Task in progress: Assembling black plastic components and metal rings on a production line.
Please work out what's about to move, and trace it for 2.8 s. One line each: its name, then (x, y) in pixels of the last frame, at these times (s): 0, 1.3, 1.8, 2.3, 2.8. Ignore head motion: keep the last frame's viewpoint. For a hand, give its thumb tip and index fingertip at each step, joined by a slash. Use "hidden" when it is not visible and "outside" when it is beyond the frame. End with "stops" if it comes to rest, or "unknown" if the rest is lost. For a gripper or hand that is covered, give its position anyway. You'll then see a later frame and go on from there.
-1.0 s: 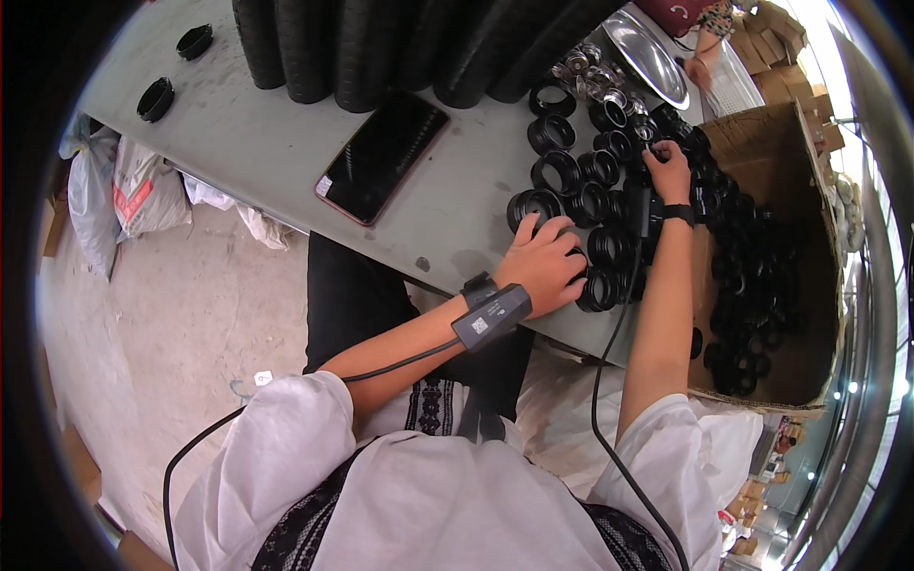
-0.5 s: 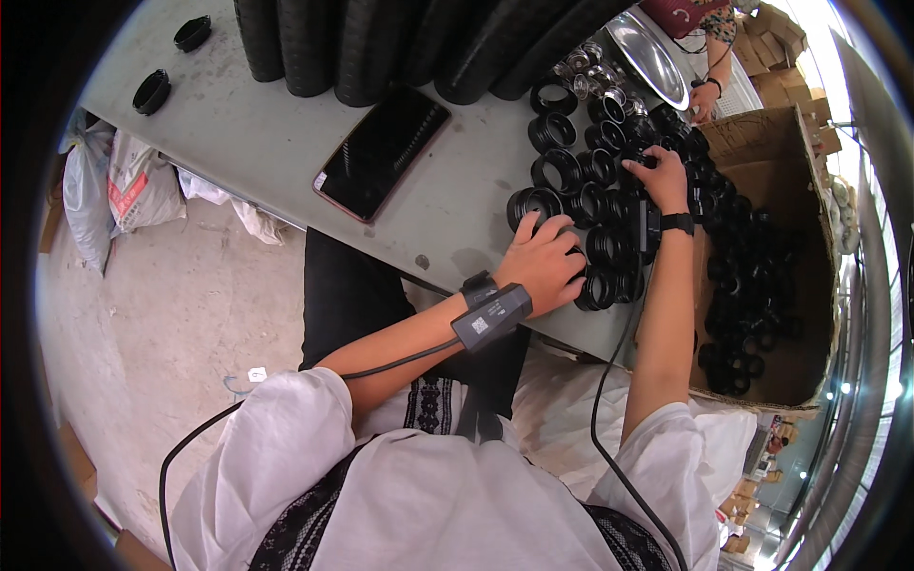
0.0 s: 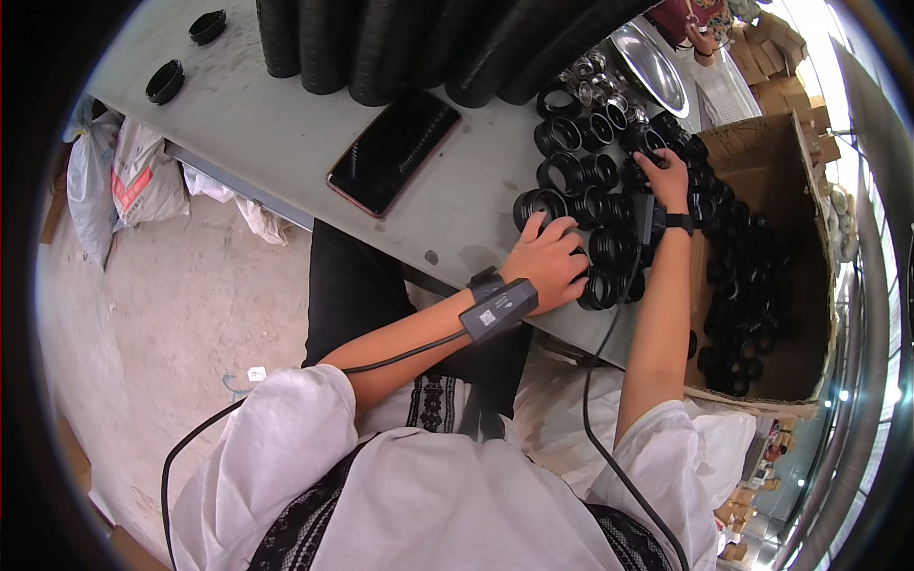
black plastic ring: (656, 151) (657, 181) (656, 230) (604, 317) (658, 229)
right hand: (633, 155)/(646, 155) (638, 176)/(658, 176) (647, 247)/(659, 244) (586, 319)/(620, 313) (656, 231)/(669, 220)

